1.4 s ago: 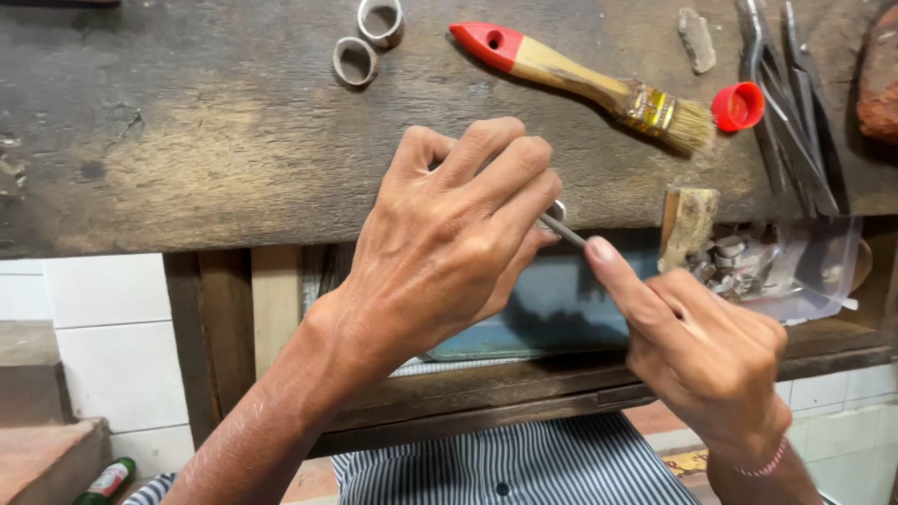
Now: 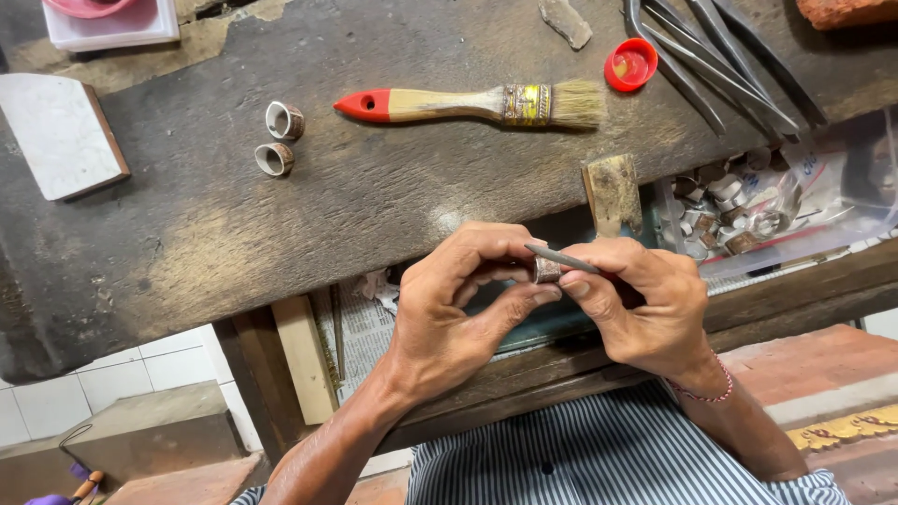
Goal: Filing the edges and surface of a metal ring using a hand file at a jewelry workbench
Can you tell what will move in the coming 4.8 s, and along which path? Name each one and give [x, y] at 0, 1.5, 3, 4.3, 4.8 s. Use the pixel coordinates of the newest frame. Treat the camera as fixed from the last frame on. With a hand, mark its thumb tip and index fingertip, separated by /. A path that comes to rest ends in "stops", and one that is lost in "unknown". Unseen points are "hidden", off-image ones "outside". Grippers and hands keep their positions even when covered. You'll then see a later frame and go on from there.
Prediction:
slim metal hand file: [567, 261] [551, 251] [546, 265] [541, 264] [542, 258]
left hand: [545, 291]/[533, 256] [555, 305]/[540, 282] [560, 306]/[549, 259] [559, 306]/[539, 263] [551, 298]/[533, 250]
right hand: [570, 278]/[570, 264] [563, 273]/[566, 254] [568, 273]/[563, 265] [562, 270]/[555, 261] [564, 268]/[559, 245]

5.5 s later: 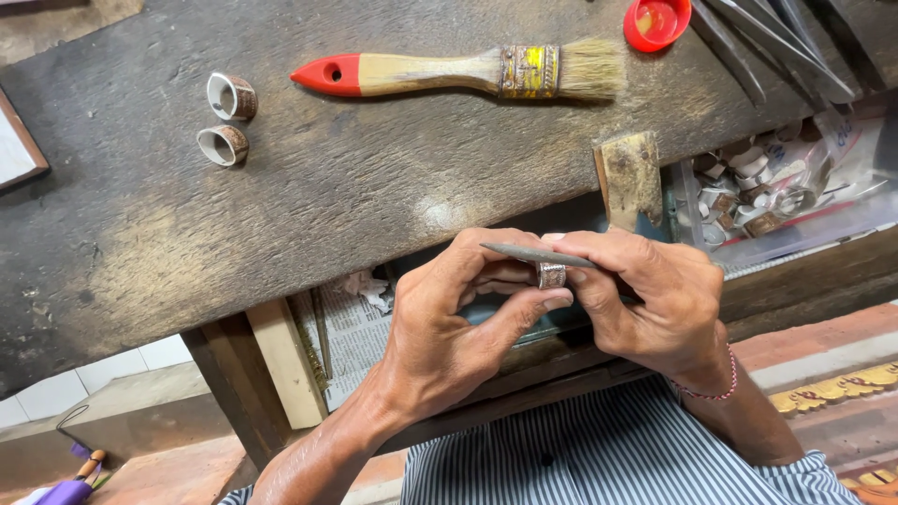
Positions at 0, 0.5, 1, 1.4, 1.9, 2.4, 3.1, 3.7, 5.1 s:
wide patterned silver ring: [551, 275] [544, 262] [533, 259] [541, 255] [558, 277] [553, 273] [550, 269] [549, 265] [556, 278]
slim metal hand file: [544, 255] [586, 239] [579, 249] [562, 278] [563, 269] [563, 266] [557, 267] [558, 273] [571, 234]
left hand: [558, 300]/[540, 249] [539, 294]/[550, 237] [523, 269]/[558, 236] [517, 273]/[555, 240] [561, 319]/[572, 250] [548, 300]/[567, 245] [546, 298]/[556, 229] [557, 303]/[550, 245] [559, 312]/[553, 258]
right hand: [576, 266]/[564, 241] [602, 254]/[600, 235] [591, 254]/[588, 236] [584, 282]/[580, 248] [583, 266]/[586, 249] [585, 264]/[583, 247] [586, 266]/[580, 250] [588, 280]/[586, 255] [593, 260]/[594, 227]

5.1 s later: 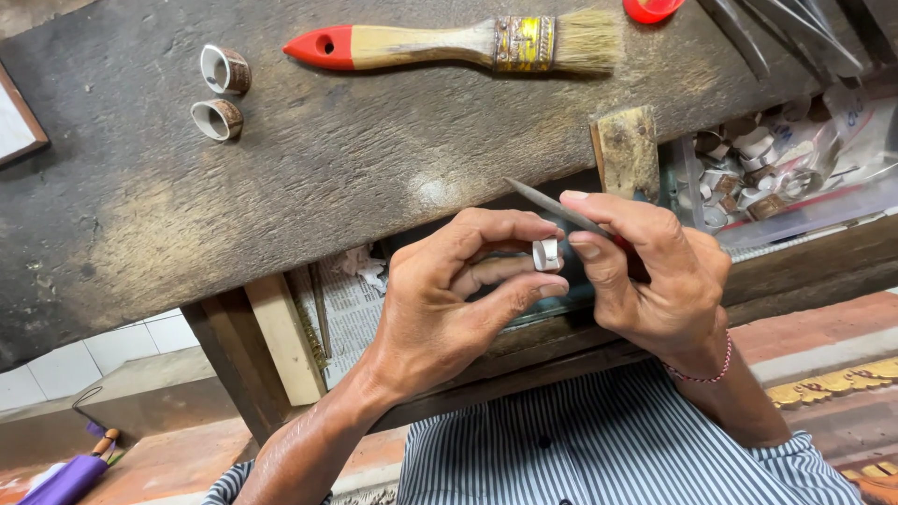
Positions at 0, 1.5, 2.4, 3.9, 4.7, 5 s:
wide patterned silver ring: [546, 254] [469, 201] [459, 193] [466, 180] stops
slim metal hand file: [564, 212] [573, 188] [496, 190] [475, 167] [474, 163] [505, 150]
left hand: [548, 288]/[543, 234] [486, 210]/[459, 183] [473, 209]/[447, 182] [474, 194]/[452, 180] [469, 190]/[453, 182] [478, 195]/[451, 177]
right hand: [585, 237]/[587, 204] [605, 243]/[604, 195] [553, 257]/[529, 204] [553, 224]/[518, 181] [545, 226]/[512, 181] [585, 218]/[546, 174]

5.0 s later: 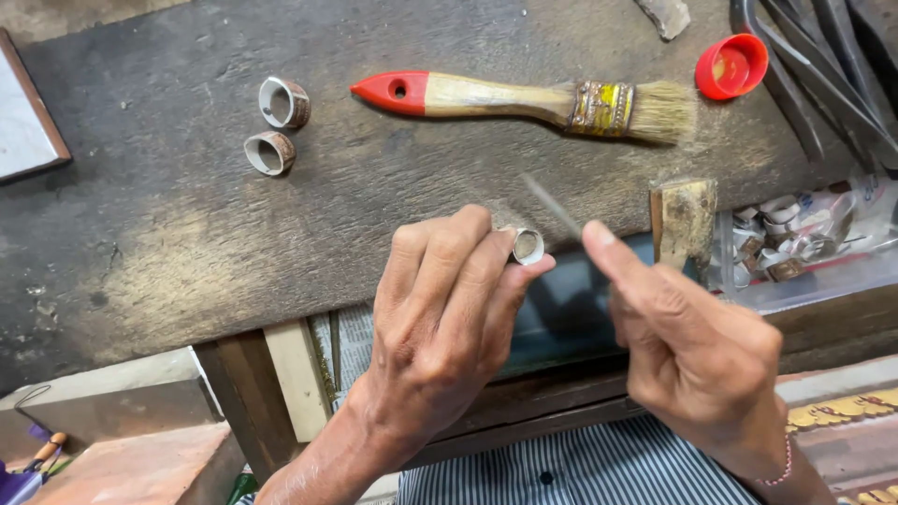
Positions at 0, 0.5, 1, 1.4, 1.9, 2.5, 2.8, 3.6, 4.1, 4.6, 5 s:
slim metal hand file: [557, 209] [535, 234] [514, 218] [528, 230] [528, 232] [531, 231] [532, 233] [535, 242] [530, 233] [523, 223] [530, 238]
right hand: [633, 285]/[600, 240] [612, 308]/[578, 263] [594, 288]/[565, 242] [609, 298]/[566, 252] [607, 305]/[566, 258] [600, 302]/[568, 255] [599, 308]/[569, 258] [600, 315]/[581, 266] [594, 311]/[570, 261] [592, 288]/[565, 245] [598, 317]/[573, 267]

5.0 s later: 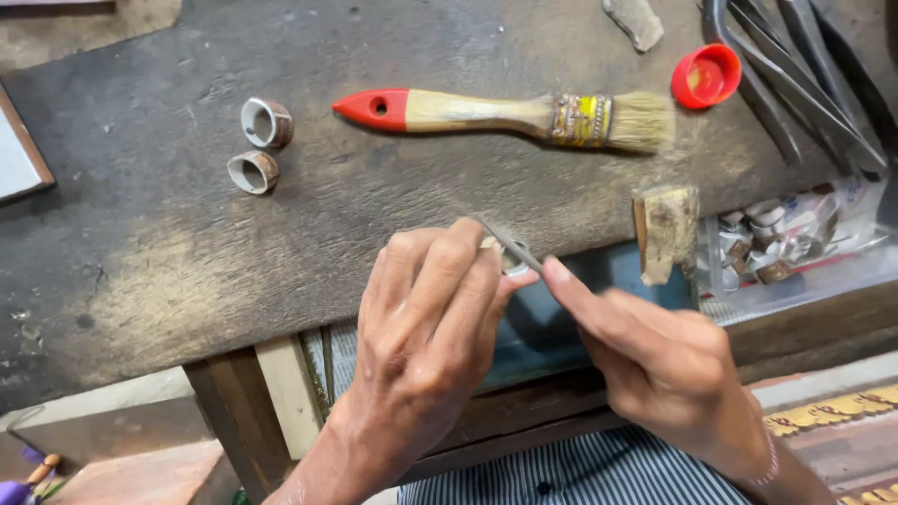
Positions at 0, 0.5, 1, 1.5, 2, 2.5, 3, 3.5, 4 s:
slim metal hand file: [515, 248] [501, 224] [502, 226] [515, 238] [521, 243] [522, 239] [521, 227] [517, 242] [520, 249]
right hand: [585, 325]/[558, 276] [573, 296]/[547, 252] [567, 298]/[545, 249] [576, 308]/[553, 260] [589, 310]/[562, 266] [581, 322]/[564, 267] [592, 296]/[563, 250] [580, 300]/[550, 259] [587, 313]/[558, 270]

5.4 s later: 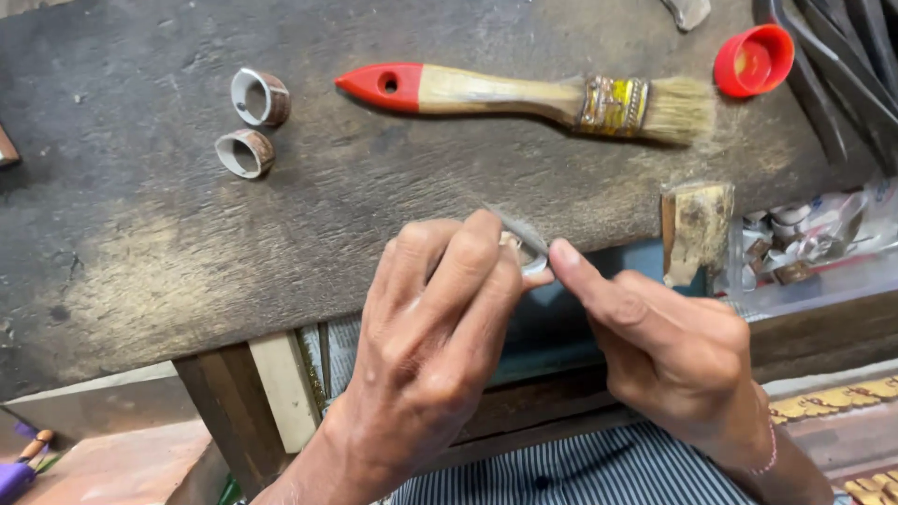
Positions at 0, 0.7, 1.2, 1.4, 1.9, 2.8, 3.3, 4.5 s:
wide patterned silver ring: [532, 257] [526, 254] [536, 257] [537, 263] [598, 314] [604, 331] [615, 343] [606, 342]
slim metal hand file: [522, 233] [533, 251] [515, 206] [582, 229] [631, 290] [647, 284] [643, 248] [618, 253]
left hand: [526, 271]/[507, 267] [533, 265]/[507, 266] [536, 264]/[515, 268] [552, 279]/[522, 266] [605, 354]/[604, 301] [593, 369]/[591, 332] [598, 368]/[610, 323] [594, 368]/[602, 324]
right hand: [590, 299]/[564, 254] [605, 321]/[577, 278] [599, 288]/[567, 238] [621, 298]/[607, 245] [619, 323]/[617, 308] [637, 315]/[621, 297] [638, 296]/[612, 280] [629, 296]/[604, 281]

